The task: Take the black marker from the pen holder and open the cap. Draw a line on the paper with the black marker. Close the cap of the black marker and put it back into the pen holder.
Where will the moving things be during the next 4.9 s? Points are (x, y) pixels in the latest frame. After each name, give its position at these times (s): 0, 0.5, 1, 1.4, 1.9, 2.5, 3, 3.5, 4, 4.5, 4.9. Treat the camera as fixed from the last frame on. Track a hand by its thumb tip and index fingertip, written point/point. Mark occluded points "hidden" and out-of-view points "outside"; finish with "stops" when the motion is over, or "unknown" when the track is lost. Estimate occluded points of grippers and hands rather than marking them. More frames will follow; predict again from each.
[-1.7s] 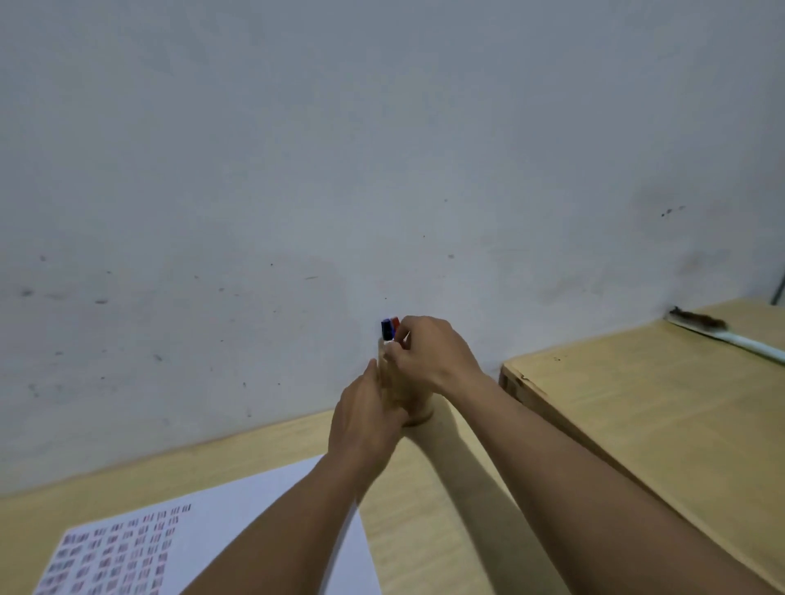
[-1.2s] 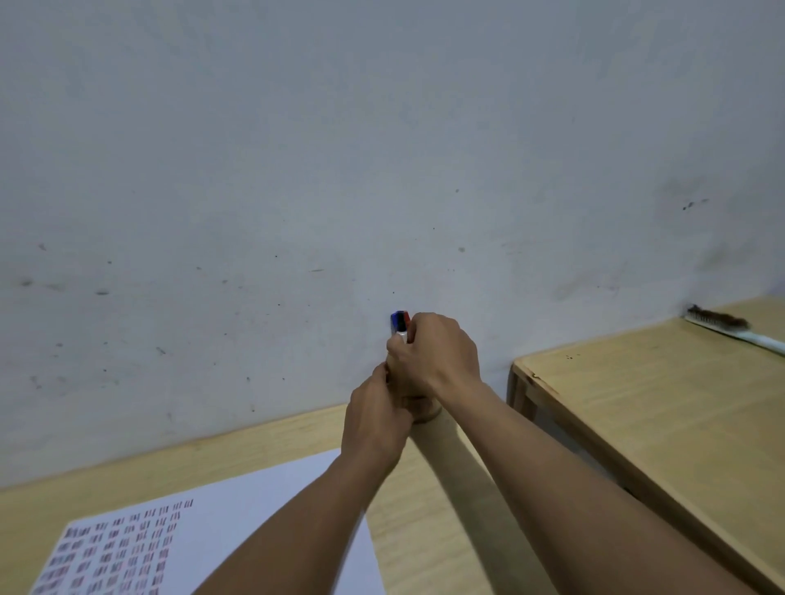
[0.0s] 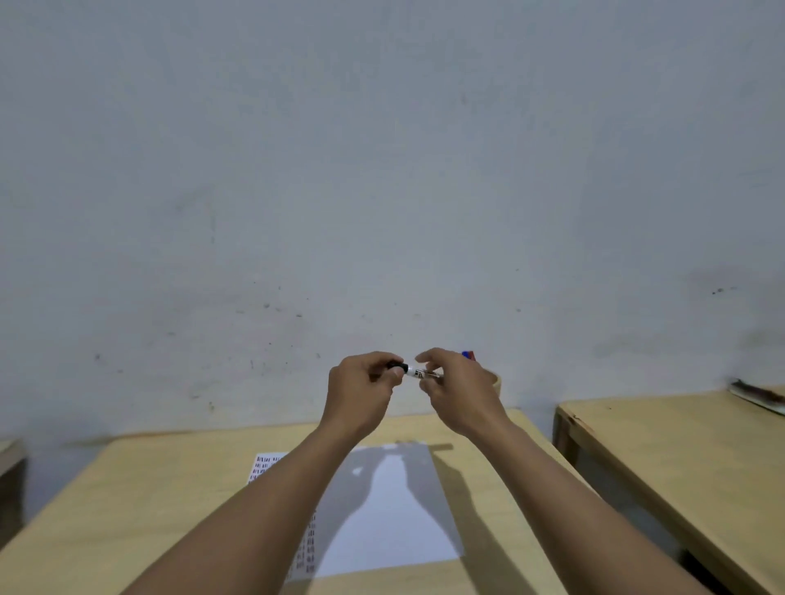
black marker: (424, 374) (401, 381) (367, 399) (348, 414) (352, 422) (353, 430) (353, 430) (353, 414) (345, 421) (358, 411) (370, 405)
black marker cap: (396, 367) (353, 385) (292, 415) (232, 457) (228, 462) (228, 462) (228, 462) (228, 462) (262, 438) (310, 417) (327, 404)
left hand: (397, 371)/(407, 365) (347, 387)/(356, 386) (287, 415)/(293, 408) (217, 458)/(231, 443) (217, 490)/(224, 473) (221, 491)/(226, 469) (222, 491)/(225, 471) (231, 461)/(221, 429) (256, 434)/(262, 432) (306, 415)/(310, 413) (320, 403)/(325, 404)
right hand: (427, 376)/(417, 360) (364, 376)/(360, 388) (337, 400)/(331, 410) (321, 420)/(316, 433) (330, 437)/(336, 446) (331, 443)/(340, 461) (333, 445)/(341, 462) (325, 420)/(334, 429) (325, 420)/(321, 428) (337, 406)/(334, 415) (350, 399)/(348, 405)

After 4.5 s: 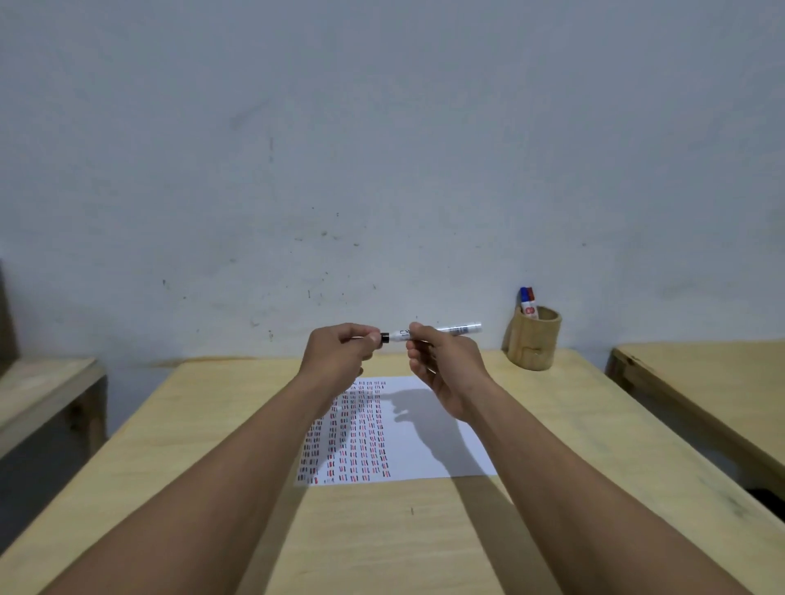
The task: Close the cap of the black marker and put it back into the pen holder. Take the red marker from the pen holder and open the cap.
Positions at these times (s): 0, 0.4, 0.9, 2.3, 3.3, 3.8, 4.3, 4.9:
black marker: (429, 332) (444, 325) (462, 319) (527, 310) stops
black marker cap: (381, 337) (400, 323) (437, 311) (525, 294) stops
red marker: (534, 308) (534, 308) (534, 308) (534, 308) (560, 273) (490, 292) (474, 304) (427, 335)
red marker cap: (531, 293) (531, 293) (531, 293) (531, 293) (548, 243) (469, 286) (427, 299) (368, 339)
left hand: (377, 334)/(383, 333) (394, 321)/(401, 321) (436, 302)/(443, 303) (547, 332)/(533, 324) (511, 314)/(498, 291) (468, 285)/(472, 280) (422, 295)/(426, 296) (325, 361)/(322, 357)
right hand: (408, 327)/(405, 336) (423, 319)/(421, 325) (466, 324)/(459, 319) (546, 308)/(541, 296) (556, 257)/(553, 253) (490, 290)/(481, 280) (442, 289)/(433, 304) (397, 332)/(393, 341)

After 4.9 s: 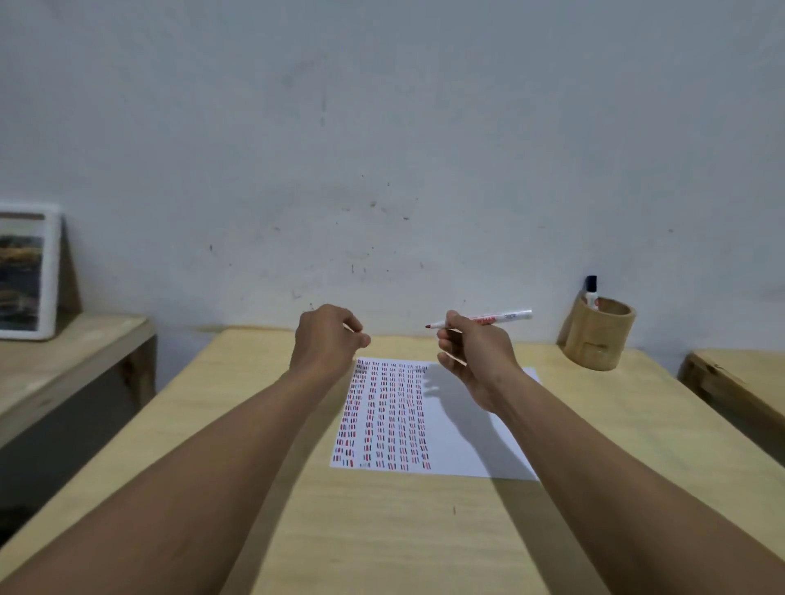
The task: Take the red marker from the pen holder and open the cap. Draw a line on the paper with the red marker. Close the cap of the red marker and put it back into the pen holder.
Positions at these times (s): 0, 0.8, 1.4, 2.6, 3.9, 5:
red marker: (480, 320) (459, 336) (459, 343) (474, 327) (546, 306) (628, 278)
red marker cap: (413, 320) (342, 359) (342, 359) (339, 354) (519, 295) (639, 243)
left hand: (366, 339)/(363, 334) (331, 378)/(325, 359) (334, 382)/(328, 358) (342, 356)/(345, 353) (513, 285)/(526, 289) (621, 339)/(572, 301)
right hand: (446, 315)/(441, 324) (436, 348)/(437, 357) (437, 354)/(443, 370) (453, 329)/(447, 336) (544, 307)/(539, 305) (624, 267)/(628, 263)

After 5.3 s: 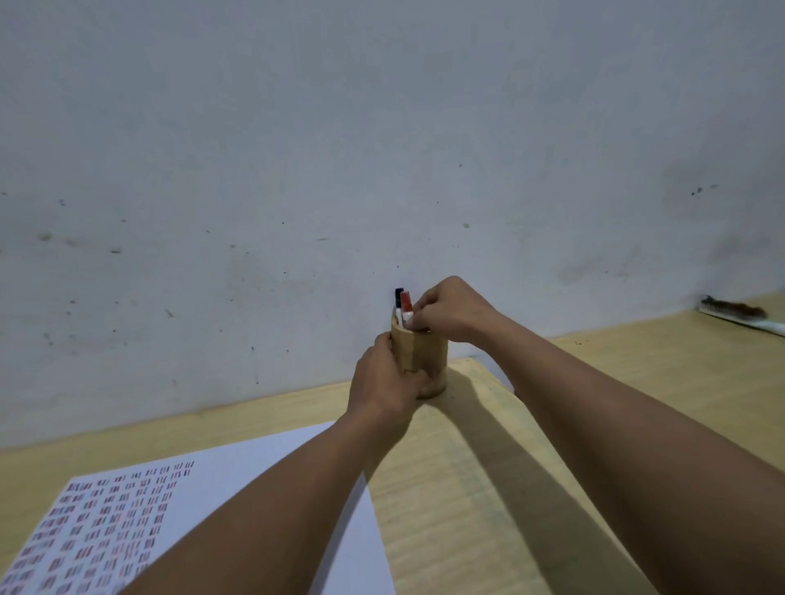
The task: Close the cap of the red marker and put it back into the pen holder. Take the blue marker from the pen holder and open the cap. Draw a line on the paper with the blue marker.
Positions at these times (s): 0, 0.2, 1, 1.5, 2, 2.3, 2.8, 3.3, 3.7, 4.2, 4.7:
blue marker: hidden hidden (422, 310) (423, 265) (259, 312) (227, 308) (221, 361) (199, 407) (208, 401) (231, 418) (234, 418)
blue marker cap: hidden hidden (417, 285) (414, 211) (225, 300) (157, 307) (122, 370) (11, 498) (6, 507) stops
left hand: (427, 372)/(409, 345) (428, 367)/(404, 340) (431, 363)/(404, 335) (384, 336)/(349, 303) (231, 304)/(242, 288) (168, 307)/(181, 302) (93, 351)/(120, 368) outside/(14, 479) outside outside outside
right hand: (419, 320)/(416, 322) (422, 314)/(414, 310) (418, 304)/(422, 308) (418, 236)/(419, 229) (254, 307)/(259, 309) (202, 305)/(236, 339) (167, 363)/(150, 376) (151, 436)/(143, 442) (170, 432)/(170, 441) (197, 442)/(208, 459) (202, 445)/(214, 465)

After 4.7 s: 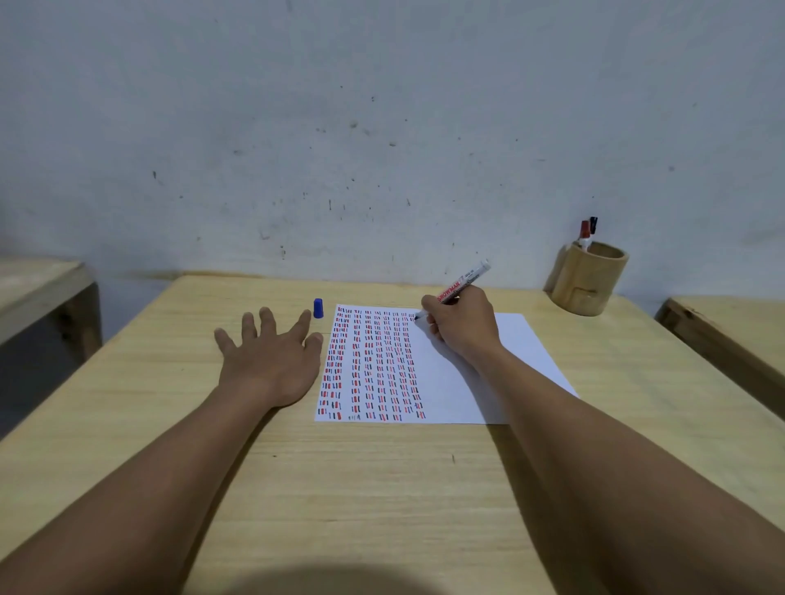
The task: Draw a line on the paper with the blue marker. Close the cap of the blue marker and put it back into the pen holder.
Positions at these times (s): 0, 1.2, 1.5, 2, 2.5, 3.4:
blue marker: (454, 290) (466, 277) (495, 255) (535, 241) (530, 238) (634, 204)
blue marker cap: (318, 308) (361, 287) (418, 262) (473, 239) (501, 224) (655, 165)
left hand: (314, 331)/(304, 306) (354, 281)/(362, 276) (411, 258)/(416, 257) (465, 238)/(472, 240) (499, 211)/(508, 202) (608, 272)/(570, 248)
right hand: (430, 303)/(433, 319) (440, 276)/(436, 283) (465, 248)/(460, 259) (500, 226)/(490, 240) (530, 246)/(518, 241) (643, 190)/(647, 178)

